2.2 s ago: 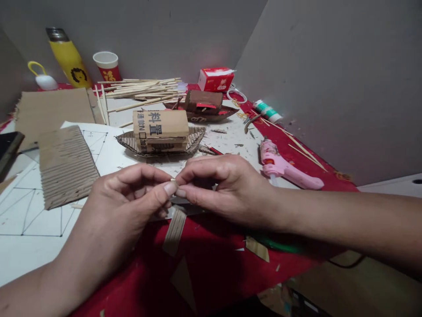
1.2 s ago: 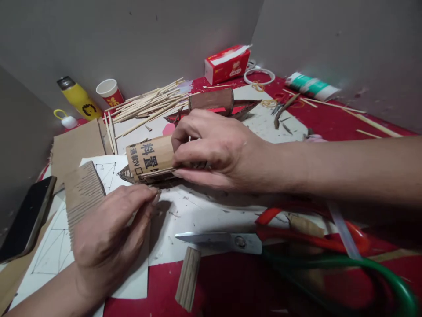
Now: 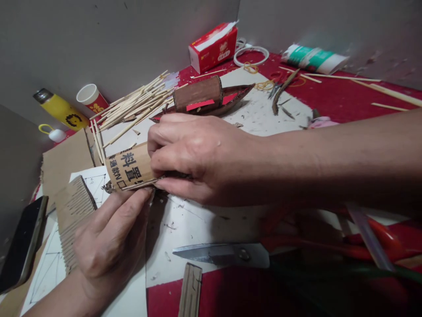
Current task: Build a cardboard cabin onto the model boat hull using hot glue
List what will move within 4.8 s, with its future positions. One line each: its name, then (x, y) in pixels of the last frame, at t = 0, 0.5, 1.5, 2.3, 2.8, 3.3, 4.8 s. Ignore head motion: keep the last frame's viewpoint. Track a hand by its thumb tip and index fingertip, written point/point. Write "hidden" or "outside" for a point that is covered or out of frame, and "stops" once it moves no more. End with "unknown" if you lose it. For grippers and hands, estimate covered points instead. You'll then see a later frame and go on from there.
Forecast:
cardboard model boat with printed cabin: (137, 169) (136, 168) (141, 170) (152, 169) (149, 173) (150, 171) (151, 171)
left hand: (139, 204)/(149, 191) (142, 203)/(149, 193) (143, 196)/(84, 157) (147, 198)/(115, 154) (146, 197)/(118, 154) (145, 199)/(118, 155) (154, 200)/(120, 153)
right hand: (156, 183)/(167, 178) (158, 180)/(161, 179) (156, 184)/(153, 180) (164, 204)/(160, 199) (165, 201)/(152, 204) (167, 197)/(156, 200) (165, 193)/(147, 196)

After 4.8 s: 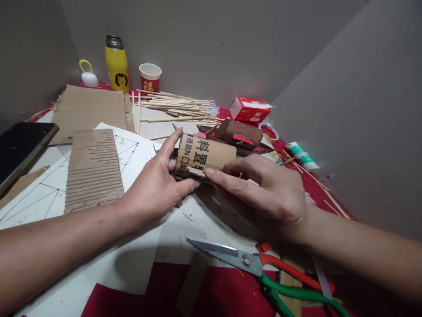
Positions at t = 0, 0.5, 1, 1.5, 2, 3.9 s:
pink hot glue gun: (306, 201) (306, 201) (306, 201) (306, 201) (306, 201) (275, 235)
left hand: (203, 182)/(182, 129) (204, 189)/(184, 129) (208, 175)/(185, 127) (207, 166)/(184, 123) (216, 175)/(181, 118) (206, 186)/(191, 123)
right hand: (221, 180)/(207, 175) (220, 188)/(209, 179) (281, 251)/(268, 230) (335, 256)/(319, 238) (331, 296)/(298, 251) (256, 248)/(242, 229)

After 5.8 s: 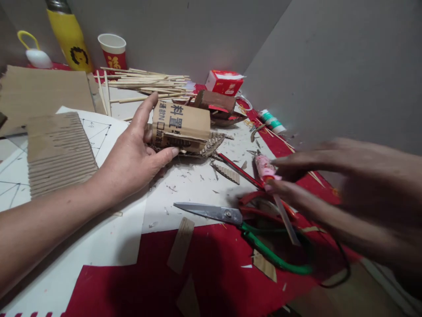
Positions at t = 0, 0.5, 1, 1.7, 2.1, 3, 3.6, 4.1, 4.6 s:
cardboard model boat with printed cabin: (181, 129) (181, 127) (181, 127) (180, 128) (182, 129) (185, 130) (186, 130) (183, 119) (174, 98)
left hand: (183, 153)/(159, 94) (177, 152)/(161, 94) (175, 153)/(159, 97) (174, 152)/(162, 95) (174, 158)/(164, 97) (155, 153)/(127, 83) (173, 151)/(168, 132) (176, 140)/(166, 124) (163, 127)/(149, 113)
right hand: (277, 186)/(276, 171) (188, 155)/(190, 157) (185, 153)/(187, 154) (199, 157)/(188, 153) (196, 160)/(186, 154) (316, 175)/(315, 186) (225, 160)/(245, 179) (312, 194)/(321, 223) (318, 211)/(314, 239)

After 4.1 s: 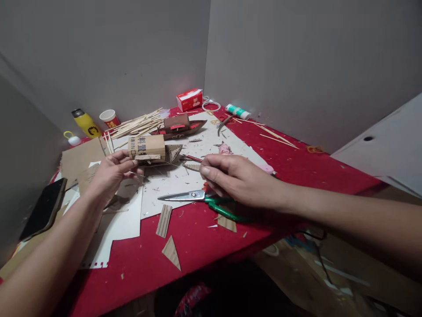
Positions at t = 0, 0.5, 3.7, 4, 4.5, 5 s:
cardboard model boat with printed cabin: (148, 151) (135, 146) (144, 168) stops
left hand: (141, 164)/(137, 157) (129, 162)/(122, 159) (144, 188)/(147, 189) (144, 190)/(148, 192) (137, 194)/(138, 191) (135, 180)/(132, 188)
right hand: (199, 169)/(212, 182) (189, 176)/(202, 190) (161, 180)/(158, 184) (148, 174)/(152, 185) (152, 174)/(155, 183) (149, 175)/(155, 180)

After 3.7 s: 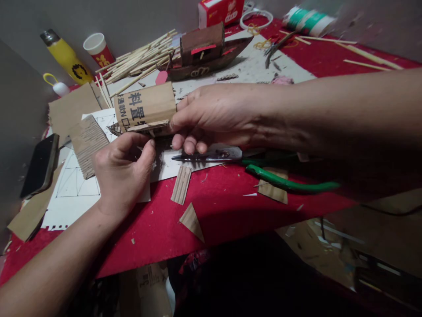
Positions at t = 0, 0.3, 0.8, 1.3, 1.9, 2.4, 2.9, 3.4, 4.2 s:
cardboard model boat with printed cabin: (146, 112) (144, 113) (147, 114) (144, 116) (143, 118) (143, 118) (147, 22) hidden hidden
left hand: (149, 143)/(153, 144) (149, 146)/(154, 148) (139, 150)/(140, 147) (134, 130)/(131, 142) (133, 133)/(132, 144) (103, 138)/(99, 123) unknown
right hand: (174, 130)/(169, 133) (153, 120)/(161, 137) (160, 122)/(165, 133) (155, 124)/(164, 129) (154, 132)/(160, 132) (159, 115)/(166, 120) (187, 6)/outside unknown

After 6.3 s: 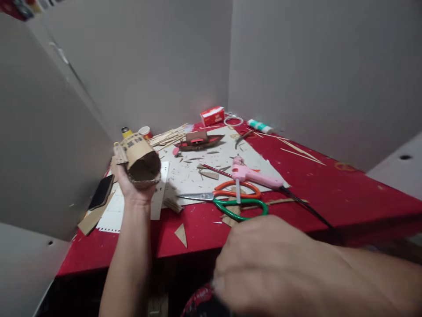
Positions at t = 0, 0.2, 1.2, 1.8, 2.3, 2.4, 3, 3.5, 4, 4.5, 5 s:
cardboard model boat with printed cabin: (137, 160) (142, 162) (142, 166) (146, 168) (158, 175) (161, 174) (179, 166) (179, 171) stops
left hand: (116, 155)/(133, 143) (120, 155)/(136, 143) (112, 164)/(120, 150) (126, 161)/(147, 148) (150, 158)/(176, 155) (149, 156)/(176, 157) (126, 170)/(126, 168) (145, 180)/(146, 174) (153, 193)/(152, 206) (163, 211)/(172, 204) (172, 209)/(179, 207)
right hand: (230, 280)/(230, 283) (231, 226)/(238, 249) (213, 194)/(222, 222) (187, 167)/(188, 146) (177, 153)/(167, 129) (180, 157)/(168, 135) (187, 156)/(185, 143) (190, 167)/(185, 153) (206, 159)/(208, 161) (288, 176)/(307, 208) (270, 202)/(278, 212)

